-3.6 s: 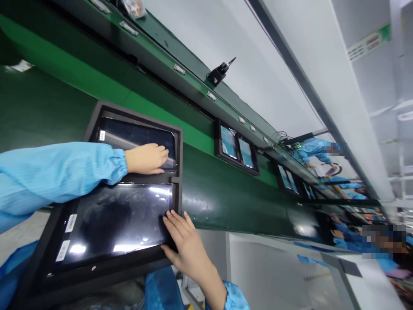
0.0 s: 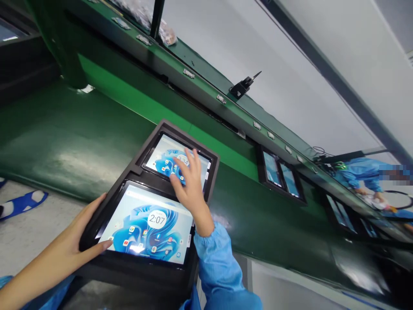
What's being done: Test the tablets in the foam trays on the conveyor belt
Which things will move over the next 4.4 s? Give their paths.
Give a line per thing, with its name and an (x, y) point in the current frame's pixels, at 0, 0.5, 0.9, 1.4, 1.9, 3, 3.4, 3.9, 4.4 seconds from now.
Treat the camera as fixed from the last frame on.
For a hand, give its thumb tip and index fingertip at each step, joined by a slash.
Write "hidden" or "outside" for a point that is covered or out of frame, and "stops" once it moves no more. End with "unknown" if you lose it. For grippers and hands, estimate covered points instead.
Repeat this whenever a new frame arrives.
left hand: (108, 235)/(103, 195) (113, 189)/(116, 170) unknown
right hand: (172, 175)/(172, 160) (209, 195)/(215, 187) (210, 179)/(215, 169) (208, 180)/(217, 165) (204, 179)/(217, 164) (204, 177)/(217, 163) (205, 172)/(218, 162) (192, 190)/(194, 172) (196, 237)/(212, 215)

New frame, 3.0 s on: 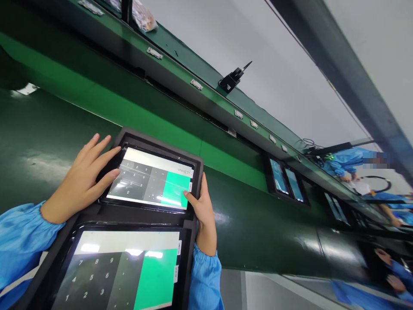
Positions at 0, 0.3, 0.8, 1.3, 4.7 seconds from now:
black foam tray with two tablets: (136, 220) (137, 221) (129, 223) (129, 223) (178, 181)
left hand: (117, 170)/(121, 148) (119, 173)/(122, 150) (114, 169)/(118, 149) (50, 251)/(64, 216) outside
right hand: (185, 191)/(201, 170) (185, 185)/(202, 169) (166, 213)/(168, 191) (173, 269)/(194, 236) (80, 118)/(83, 107)

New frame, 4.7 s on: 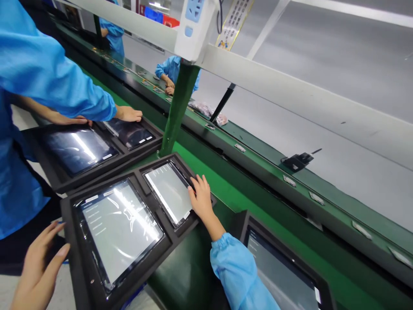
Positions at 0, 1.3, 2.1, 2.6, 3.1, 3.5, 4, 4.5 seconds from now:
black foam tray with two tablets: (281, 280) (281, 280) (281, 280) outside outside outside stops
black foam tray with two tablets: (139, 215) (142, 223) (233, 186) (228, 187) (228, 187) (235, 194) (274, 230) (274, 230)
right hand: (190, 187)/(190, 179) (202, 187)/(203, 190) unknown

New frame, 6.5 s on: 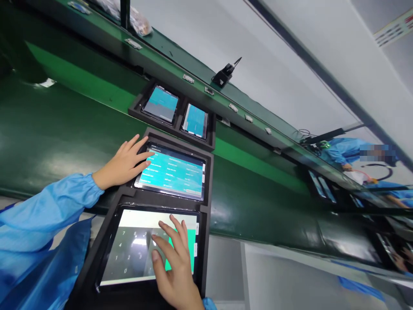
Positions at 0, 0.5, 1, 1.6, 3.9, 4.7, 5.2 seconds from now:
black foam tray with two tablets: (163, 207) (163, 207) (163, 207) (163, 207) (126, 167) (143, 109) (141, 97)
left hand: (148, 161)/(154, 154) (147, 160)/(150, 148) (144, 158)/(149, 149) (149, 175)/(150, 147) unknown
right hand: (159, 253)/(151, 239) (152, 266)/(147, 242) (158, 260)/(155, 245) (148, 261)/(145, 243) (168, 205)/(142, 224) (141, 125)/(129, 126) (178, 134)/(179, 135)

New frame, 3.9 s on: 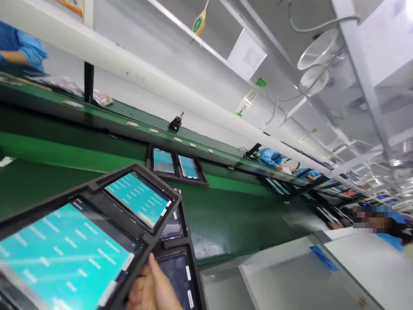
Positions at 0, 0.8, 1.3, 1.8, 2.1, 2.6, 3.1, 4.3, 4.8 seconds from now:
black foam tray with two tablets: (97, 224) (109, 159) (105, 150) stops
black foam tray with two tablets: (177, 254) (177, 254) (177, 254) (145, 249) (147, 251) (154, 253) (145, 252) stops
right hand: (153, 244)/(130, 278) (112, 175)/(100, 179) (148, 175)/(149, 175) (181, 218)/(183, 213) (168, 258)/(165, 249) (124, 286)/(127, 265) (162, 267)/(162, 249) (167, 221)/(164, 209) (132, 242)/(126, 234)

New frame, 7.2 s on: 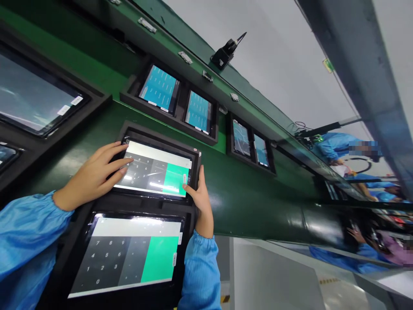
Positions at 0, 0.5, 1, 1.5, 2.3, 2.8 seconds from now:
left hand: (125, 169)/(133, 160) (130, 171)/(133, 155) (111, 163)/(109, 139) (113, 179)/(111, 155) (90, 207)/(94, 180) (78, 232)/(84, 201)
right hand: (183, 181)/(202, 164) (185, 181)/(202, 164) (183, 181)/(202, 164) (184, 192)/(201, 177) (181, 220)/(193, 200) (168, 260)/(194, 228)

